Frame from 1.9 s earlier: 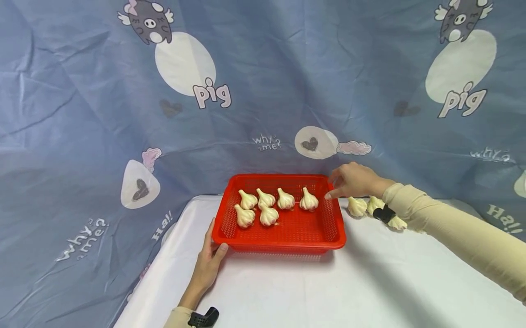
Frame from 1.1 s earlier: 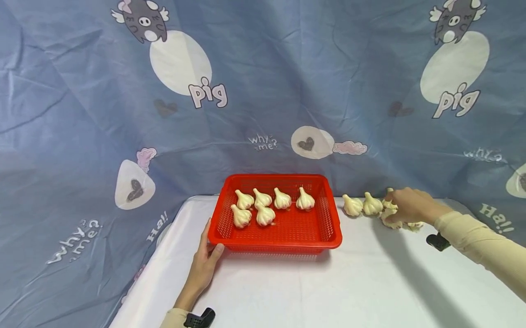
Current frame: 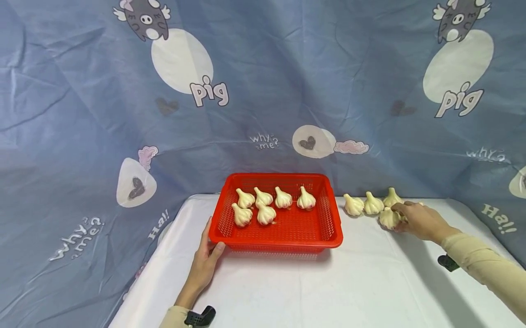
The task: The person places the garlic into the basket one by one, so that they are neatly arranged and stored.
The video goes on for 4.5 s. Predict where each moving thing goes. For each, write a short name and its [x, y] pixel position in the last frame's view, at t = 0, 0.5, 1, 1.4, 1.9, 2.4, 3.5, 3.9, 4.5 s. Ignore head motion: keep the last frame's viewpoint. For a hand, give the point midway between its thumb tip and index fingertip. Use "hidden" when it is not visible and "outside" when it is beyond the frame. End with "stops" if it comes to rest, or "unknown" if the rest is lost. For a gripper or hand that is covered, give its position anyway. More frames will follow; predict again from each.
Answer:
white garlic bulb: [389, 219] [388, 219] [388, 220] [389, 220] [384, 214] [369, 202] [319, 183] [304, 190] [292, 203]
right hand: [387, 221] [384, 222] [385, 223] [384, 222] [380, 216] [363, 205] [313, 186] [299, 192] [287, 207]

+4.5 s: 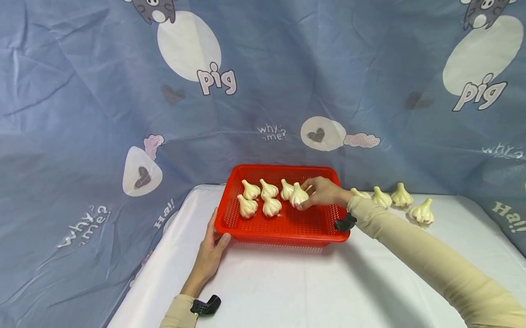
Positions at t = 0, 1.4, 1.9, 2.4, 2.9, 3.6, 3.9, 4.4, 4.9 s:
white garlic bulb: [299, 197] [292, 206] stops
right hand: [294, 200] [287, 208] [286, 208] [288, 205] [291, 203] [307, 196] [339, 193] [393, 200] [427, 208]

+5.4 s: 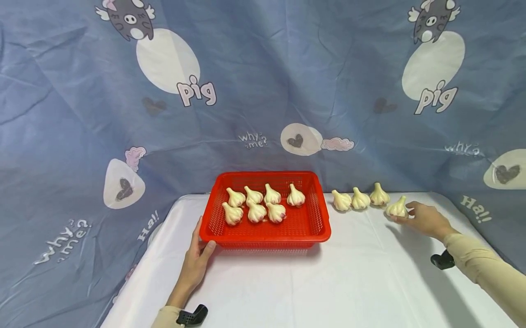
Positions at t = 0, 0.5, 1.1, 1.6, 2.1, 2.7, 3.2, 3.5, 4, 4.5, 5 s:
white garlic bulb: [397, 210] [397, 209] [395, 210] [395, 209] [396, 208] [394, 199] [378, 192] [366, 190] [346, 185] [324, 190] [305, 196]
right hand: [395, 213] [393, 212] [392, 213] [393, 213] [393, 211] [390, 202] [374, 194] [361, 193] [341, 187] [321, 191] [303, 198]

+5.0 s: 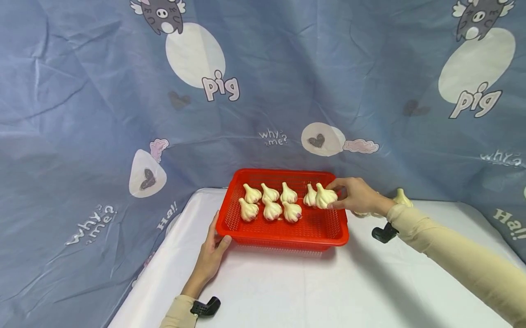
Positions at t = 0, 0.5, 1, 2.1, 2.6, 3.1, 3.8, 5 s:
white garlic bulb: [325, 198] [314, 202] [312, 208] [312, 213] stops
right hand: [321, 199] [312, 204] [313, 212] [313, 215] [313, 216] [310, 211] [342, 183] [358, 207]

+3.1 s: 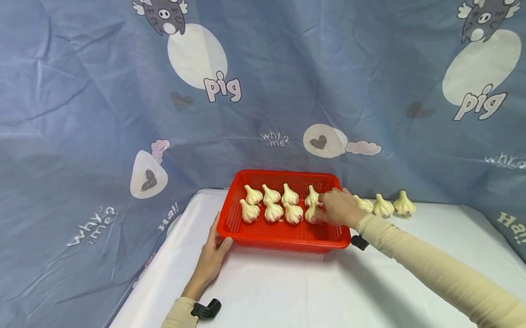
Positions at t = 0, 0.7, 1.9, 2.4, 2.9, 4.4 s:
right hand: [311, 213] [344, 185] [360, 209] [358, 210] [358, 209] [355, 207]

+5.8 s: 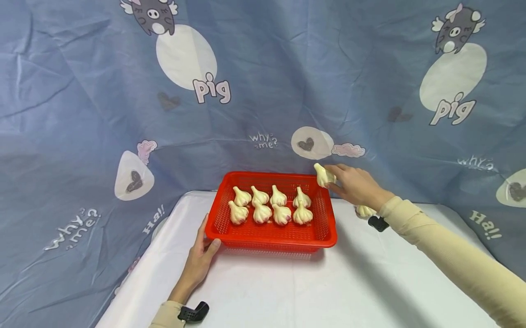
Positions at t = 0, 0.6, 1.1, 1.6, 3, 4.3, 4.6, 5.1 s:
white garlic bulb: [325, 177] [302, 182] [280, 190] [260, 207] [242, 226] stops
right hand: [321, 177] [299, 183] [276, 191] [256, 208] [239, 228] [242, 225] [256, 211] [303, 197]

